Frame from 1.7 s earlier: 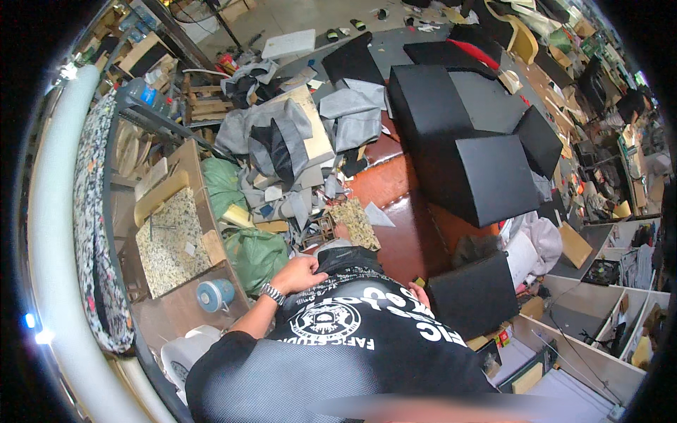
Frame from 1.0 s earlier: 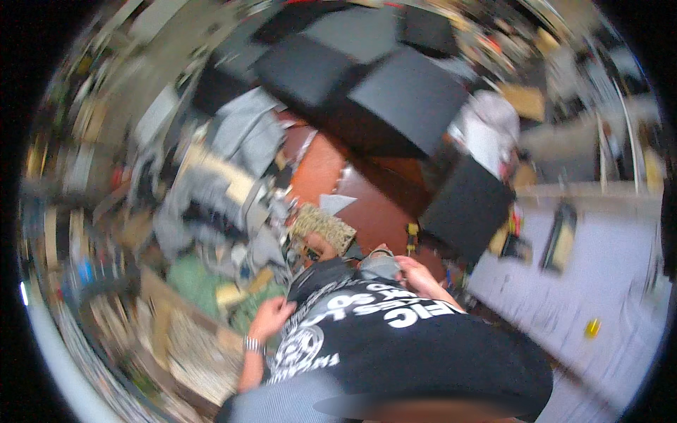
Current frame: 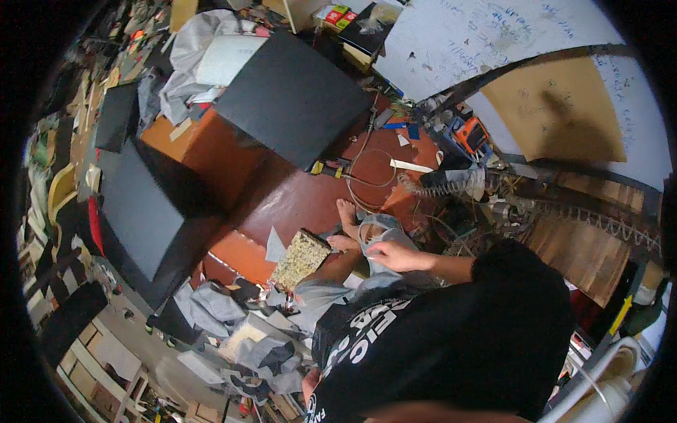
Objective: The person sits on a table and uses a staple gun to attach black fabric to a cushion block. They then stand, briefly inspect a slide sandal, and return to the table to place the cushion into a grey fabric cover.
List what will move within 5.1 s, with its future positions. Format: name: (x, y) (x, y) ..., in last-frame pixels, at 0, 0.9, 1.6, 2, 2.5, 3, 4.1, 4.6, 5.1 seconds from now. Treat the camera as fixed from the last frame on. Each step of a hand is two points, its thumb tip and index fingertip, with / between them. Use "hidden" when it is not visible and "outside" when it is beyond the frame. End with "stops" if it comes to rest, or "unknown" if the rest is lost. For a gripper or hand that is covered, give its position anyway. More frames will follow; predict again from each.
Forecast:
black upholstered cushion block: (294, 98) (294, 98) (294, 98) (294, 98) (294, 98) (290, 106) (295, 105) (288, 146) (273, 219)
yellow and black staple gun: (328, 169) (328, 169) (328, 169) (322, 166) (354, 181) (354, 181) (354, 181) hidden hidden
left hand: (325, 371)/(327, 379) (313, 294)/(312, 301) (301, 280)/(293, 274) (313, 285)/(302, 279) (315, 291)/(305, 284) (281, 218)/(273, 211) (234, 97)/(212, 97) (254, 204)/(235, 209) (253, 300)/(254, 294)
right hand: (370, 259)/(365, 253) (307, 226)/(304, 217) (330, 175)/(330, 168) (330, 171)/(327, 161) (365, 157)/(368, 153) (349, 80)/(366, 72) (364, 86)/(375, 83) (386, 118)/(383, 116) (313, 168)/(314, 154)

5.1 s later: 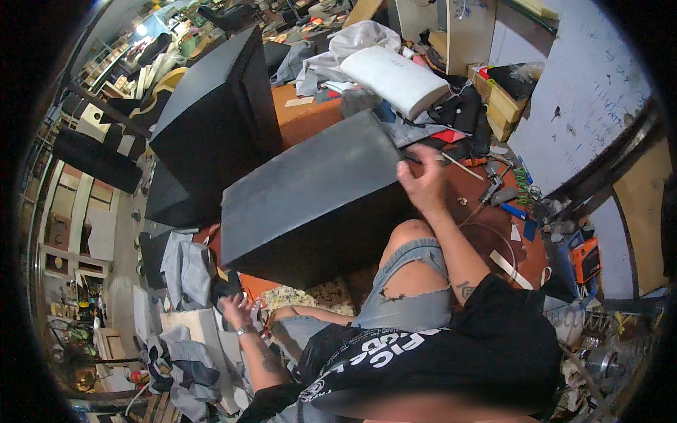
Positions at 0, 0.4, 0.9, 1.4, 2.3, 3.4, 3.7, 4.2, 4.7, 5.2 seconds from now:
black upholstered cushion block: (317, 206) (291, 212) (245, 213) (242, 203) (321, 178) (322, 178) (322, 178) (322, 178) (322, 178) (306, 174)
left hand: (222, 293)/(231, 292) (197, 255)/(202, 248) (159, 210)/(154, 222) (147, 208)/(152, 205) (235, 245)/(241, 237) (311, 375)/(311, 382) (323, 393)/(322, 395) (349, 400)/(353, 404) (260, 334)/(257, 334) (221, 305)/(212, 307)
right hand: (410, 160)/(420, 146) (350, 154)/(357, 140) (273, 169)/(282, 163) (328, 167)/(314, 177) (410, 117)/(406, 136) (426, 220)/(428, 214) (373, 322)/(377, 311) (362, 323)/(363, 313) (247, 227)/(254, 223) (245, 216)/(250, 211)

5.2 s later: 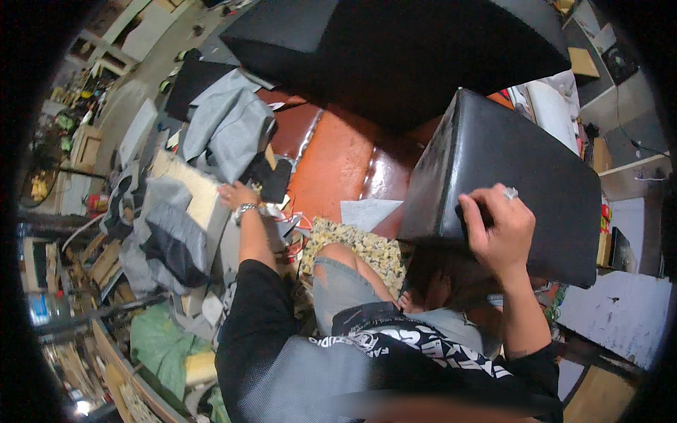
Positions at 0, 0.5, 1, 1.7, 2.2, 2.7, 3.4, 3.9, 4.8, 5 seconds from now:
black upholstered cushion block: (499, 185) (498, 183) (523, 203) (594, 243) stops
grey fabric cover: (227, 127) (227, 127) (213, 125) (422, 188) (462, 223) (474, 222) (466, 243) (495, 246) (486, 239) (516, 235)
left hand: (247, 191)/(234, 185) (225, 174)/(221, 175) (94, 91)/(98, 89) unknown
right hand: (465, 201)/(477, 205) (452, 208)/(469, 202) (450, 203)/(464, 180) (628, 186)/(606, 176) (590, 208)/(567, 214) (568, 264)/(574, 261) (610, 252)/(606, 249) (546, 291)/(601, 247) (584, 284)/(589, 272) (638, 304)/(634, 289)

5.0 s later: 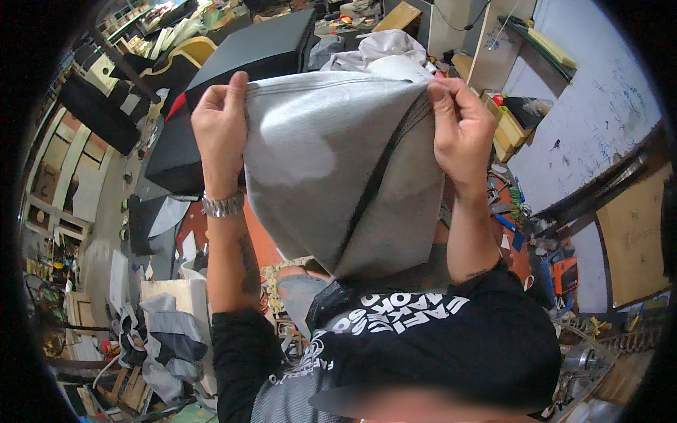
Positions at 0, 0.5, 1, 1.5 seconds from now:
grey fabric cover: (341, 169) (265, 186) (313, 130) (333, 160)
left hand: (242, 77)/(243, 93) (115, 148)/(119, 144) (403, 66)/(407, 48) (240, 226)/(255, 230)
right hand: (431, 92)/(429, 93) (311, 207)/(313, 192) (428, 129)/(436, 132) (437, 140)/(432, 126)

